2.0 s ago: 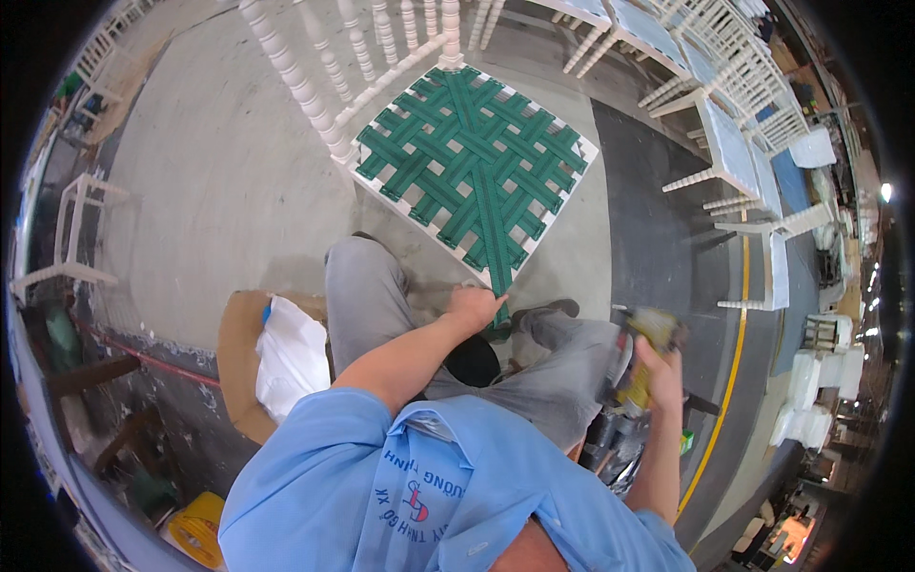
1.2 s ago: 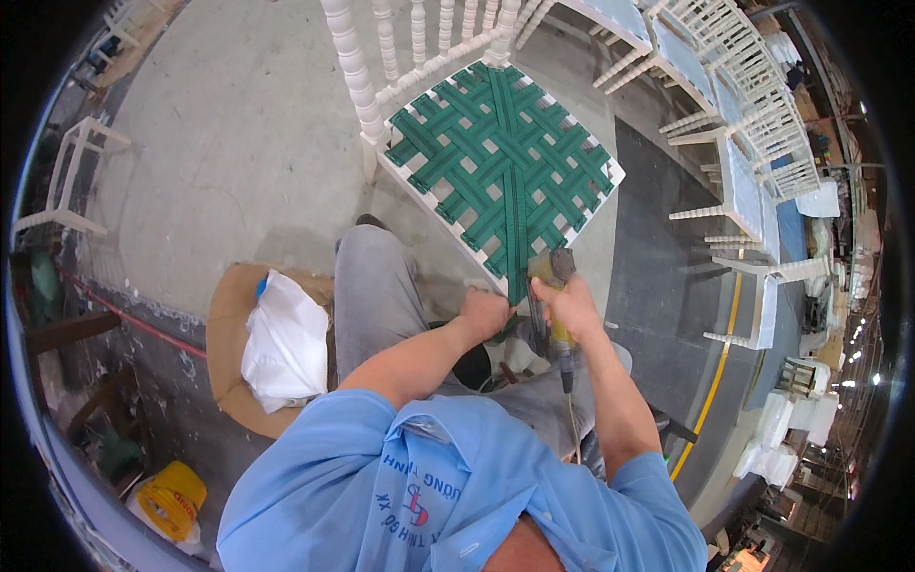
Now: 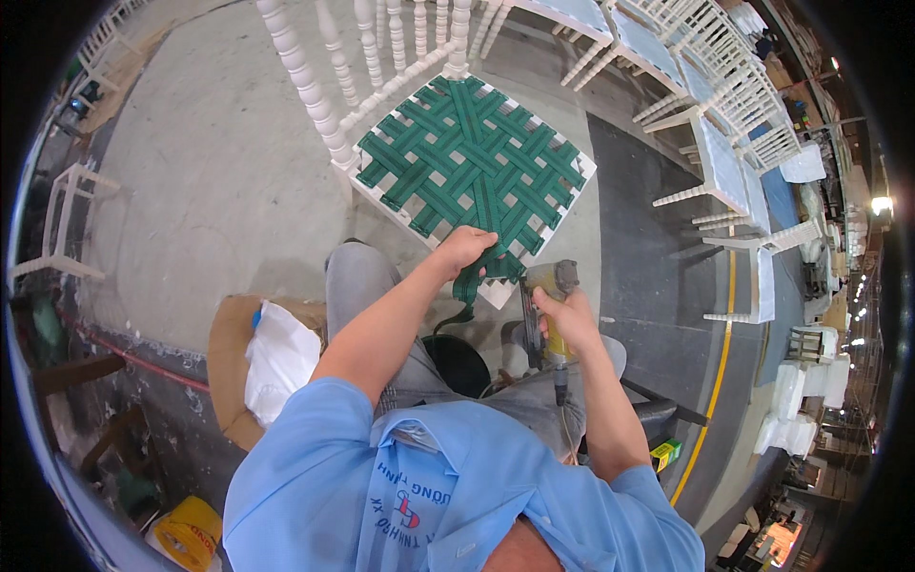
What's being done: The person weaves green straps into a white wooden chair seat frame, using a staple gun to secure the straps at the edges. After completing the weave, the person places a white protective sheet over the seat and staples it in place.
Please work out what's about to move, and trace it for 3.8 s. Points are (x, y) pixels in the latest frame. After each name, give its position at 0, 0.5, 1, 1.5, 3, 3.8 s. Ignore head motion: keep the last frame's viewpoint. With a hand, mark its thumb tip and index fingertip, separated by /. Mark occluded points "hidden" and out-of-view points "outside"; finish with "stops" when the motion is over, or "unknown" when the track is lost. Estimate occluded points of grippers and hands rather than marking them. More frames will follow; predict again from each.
long green webbing strap: (476, 269) (478, 272) (477, 271) (467, 279) (468, 292) (483, 282)
yellow pneumatic staple gun: (550, 307) (530, 296) (522, 296) (624, 343) (649, 460) (649, 460)
red-handled scissors: hidden hidden hidden hidden (595, 511) (529, 282)
left hand: (498, 232)/(503, 249) (495, 233)/(502, 247) (492, 233)/(501, 245) (493, 254)/(493, 258) (484, 276)/(486, 277) (507, 251)/(508, 262)
right hand: (534, 290)/(537, 297) (511, 283)/(518, 287) (505, 281)/(511, 290) (617, 326)/(615, 322) (591, 511)/(601, 503) (528, 302)/(528, 275)

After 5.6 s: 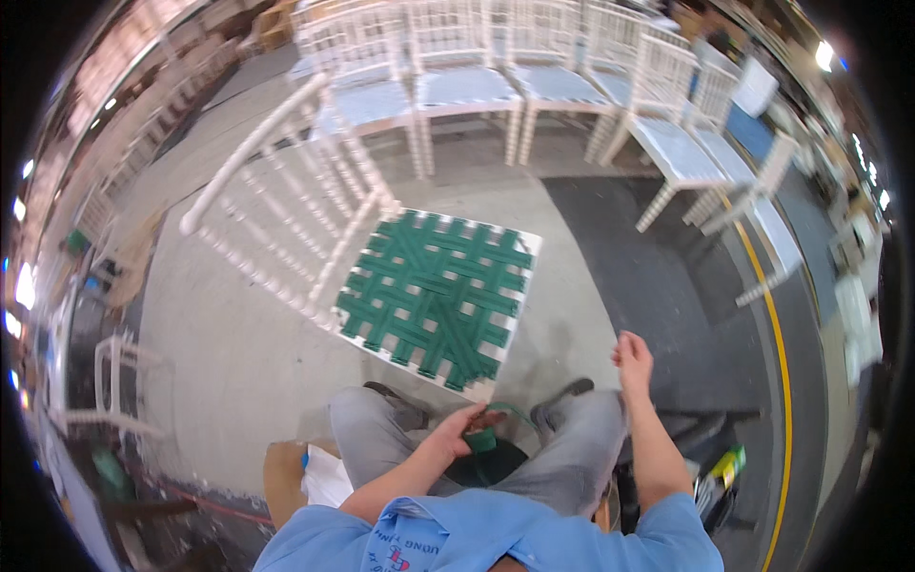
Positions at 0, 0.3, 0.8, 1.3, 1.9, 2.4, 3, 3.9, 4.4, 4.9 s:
white wooden chair with green woven seat: (426, 283) (412, 277) (441, 286) (442, 304) (442, 301) (442, 318) (450, 312) stops
long green webbing strap: (482, 435) (475, 415) (439, 437) (458, 439) (452, 448) (471, 427) (481, 373) (491, 352) (493, 356) (472, 339)
left hand: (477, 402)/(493, 408) (472, 382)/(482, 389) (424, 401)/(437, 399) (450, 437)/(455, 437) (455, 455)/(462, 439) (472, 425)/(474, 397) (442, 323)/(442, 321) (443, 318)/(443, 325) (440, 315)/(439, 328) (402, 234)/(396, 242)
right hand: (619, 346)/(620, 340) (507, 269)/(500, 276) (525, 317)/(518, 322) (469, 376)/(462, 384) (531, 339)/(531, 343) (525, 360)/(524, 352) (522, 406)/(520, 412) (468, 310)/(448, 327) (461, 309)/(438, 326) (525, 366)/(544, 331)

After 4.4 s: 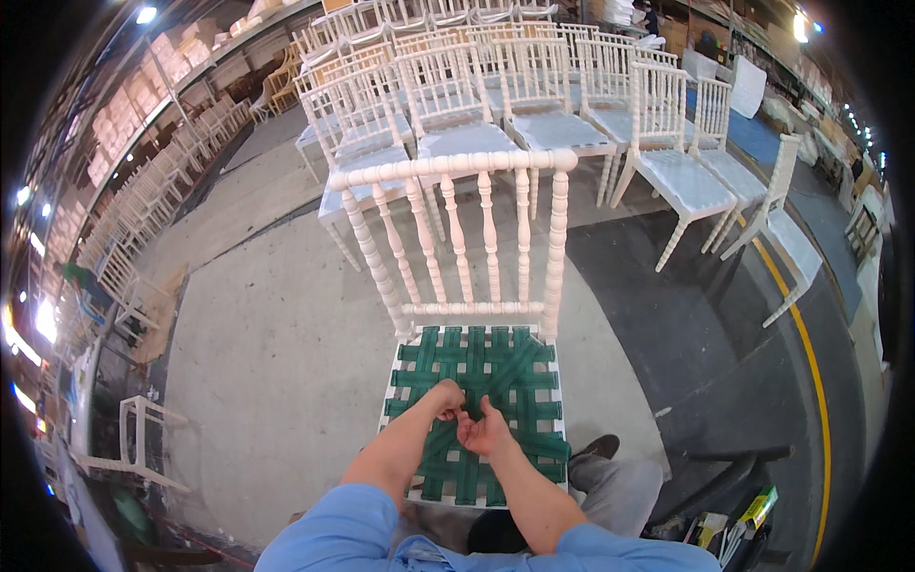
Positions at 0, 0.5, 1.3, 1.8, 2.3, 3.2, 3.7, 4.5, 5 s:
long green webbing strap: (518, 436) (493, 424) (489, 448) (475, 452) (470, 451) (485, 430) (492, 432) stops
left hand: (464, 398)/(463, 411) (417, 325)/(413, 332) (445, 381)/(450, 388) (430, 411)/(431, 408) (426, 405)/(432, 409) (400, 364)/(395, 353) (425, 368)/(419, 351) (422, 360)/(417, 343) (424, 356)/(417, 338)
right hand: (483, 393)/(461, 412) (550, 446)/(567, 409) (497, 420)/(487, 397) (446, 399)/(446, 393) (440, 410)/(435, 403) (426, 354)/(427, 354) (418, 341)/(421, 340) (722, 496)/(723, 499) (705, 534)/(721, 521)

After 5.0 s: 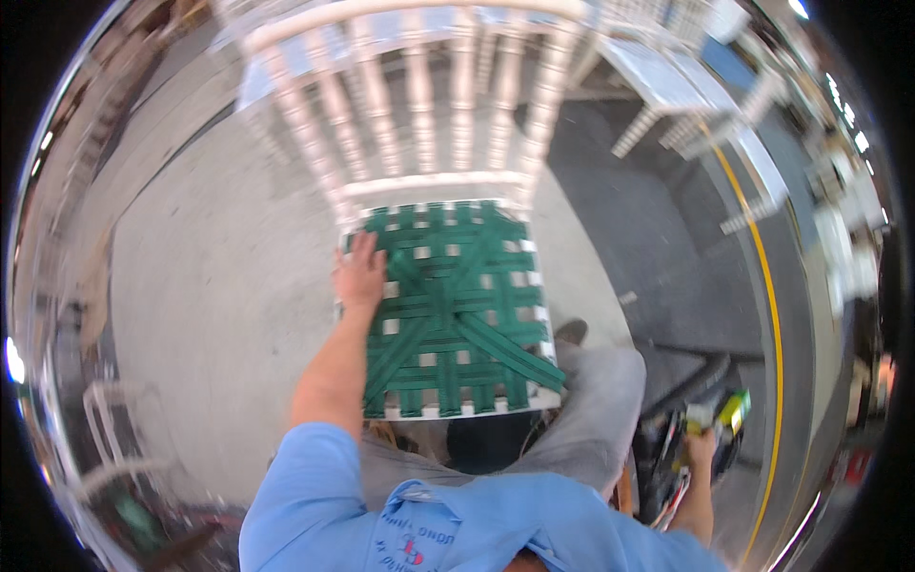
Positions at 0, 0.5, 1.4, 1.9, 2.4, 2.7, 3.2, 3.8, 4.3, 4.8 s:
white wooden chair with green woven seat: (448, 286) (448, 286) (448, 286) (448, 286) (448, 286) (448, 286) (448, 286) (448, 286) (409, 267) (419, 251)
long green webbing strap: (479, 332) (479, 332) (479, 332) (479, 332) (479, 332) (479, 332) (479, 332) (479, 332) (479, 332) (490, 354)
yellow pneumatic staple gun: (692, 429) (512, 240) (382, 233) (374, 236) (374, 238) (383, 232) (639, 319) (676, 452) (683, 445) (683, 445)
left hand: (382, 252)/(371, 230) (383, 257)/(370, 238) (384, 258)/(375, 240) (383, 263)/(383, 256) (379, 265)/(379, 257) (380, 264)/(381, 256) (369, 256)/(368, 241) (488, 403)/(502, 363) (477, 399)/(496, 365) (462, 362)/(455, 344)
right hand: (687, 434)/(700, 423) (505, 235)/(505, 212) (361, 229)/(373, 231) (355, 233)/(370, 235) (355, 234)/(371, 235) (362, 232)/(379, 232) (623, 306)/(629, 301) (685, 427)/(678, 427) (684, 371)/(686, 363) (496, 366)/(500, 370)

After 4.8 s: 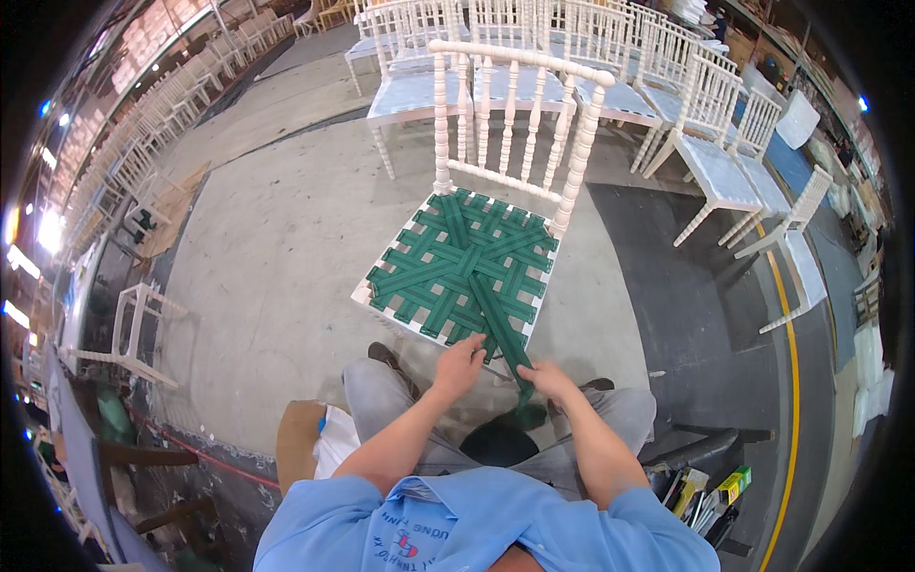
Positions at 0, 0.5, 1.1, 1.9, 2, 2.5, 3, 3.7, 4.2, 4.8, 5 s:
white wooden chair with green woven seat: (475, 255) (443, 260) (443, 260) (454, 259) (455, 258) (452, 262) stops
long green webbing strap: (510, 350) (504, 390) (482, 359) (496, 368) (498, 370) (492, 370) (487, 373) (487, 373) (493, 377) (498, 367) (498, 368)
yellow pneumatic staple gun: (683, 490) (683, 490) (683, 490) (683, 490) (683, 490) (683, 490) (683, 490) (680, 479) (691, 472) (519, 361) (515, 361)
left hand: (486, 351)/(484, 335) (498, 356)/(519, 373) (496, 372)/(515, 389) (446, 333)/(453, 352) (448, 332)/(454, 351) (445, 332)/(448, 350) (507, 386)/(486, 404) (503, 381)/(484, 402) (504, 383)/(487, 394) (513, 385)/(499, 394) (512, 385)/(500, 394)
right hand: (513, 367)/(516, 377) (542, 414)/(541, 420) (477, 331)/(472, 343) (510, 400)/(509, 418) (512, 403)/(511, 420) (506, 400)/(506, 412) (494, 399)/(493, 400) (680, 470)/(688, 472) (680, 477)/(691, 459) (508, 355)/(513, 357) (501, 354)/(507, 356)

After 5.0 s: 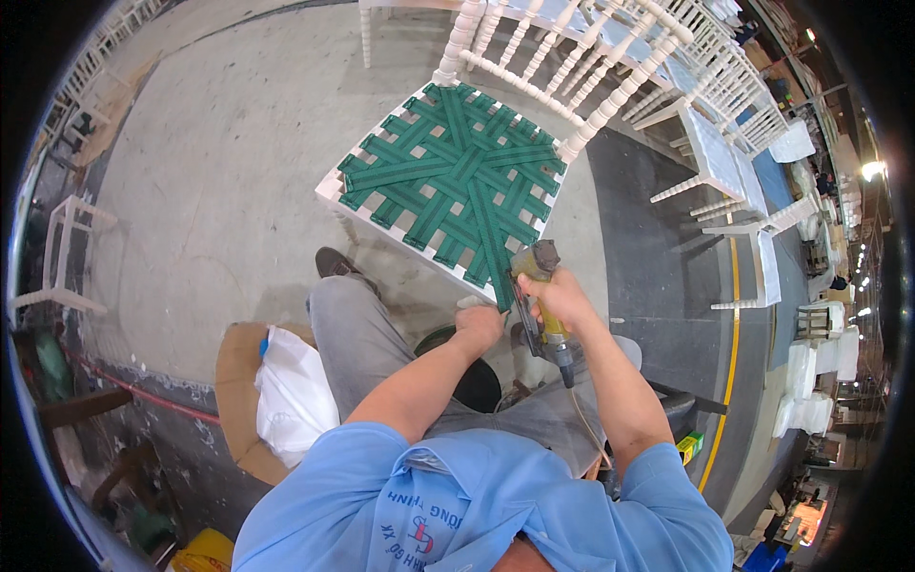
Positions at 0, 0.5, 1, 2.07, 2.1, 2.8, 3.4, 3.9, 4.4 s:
long green webbing strap: (502, 290) (502, 291) (502, 294) (475, 281) (476, 281) (467, 282) (478, 285) (479, 283) (463, 286)
yellow pneumatic staple gun: (539, 290) (533, 294) (575, 305) (532, 295) (532, 296) (607, 318) (650, 452) (639, 449) (639, 449)
left hand: (508, 311)/(489, 318) (508, 313)/(494, 318) (512, 313)/(493, 322) (496, 238)/(502, 250) (496, 237)/(502, 250) (497, 253)/(497, 263) (490, 284)/(479, 270) (493, 283)/(477, 276) (489, 262)/(491, 267)
right hand: (520, 278)/(522, 281) (511, 284)/(520, 288) (559, 284)/(559, 293) (512, 285)/(520, 290) (511, 285)/(519, 289) (599, 299)/(595, 302) (663, 436)/(648, 440) (621, 494)/(628, 495) (609, 507)/(628, 497)

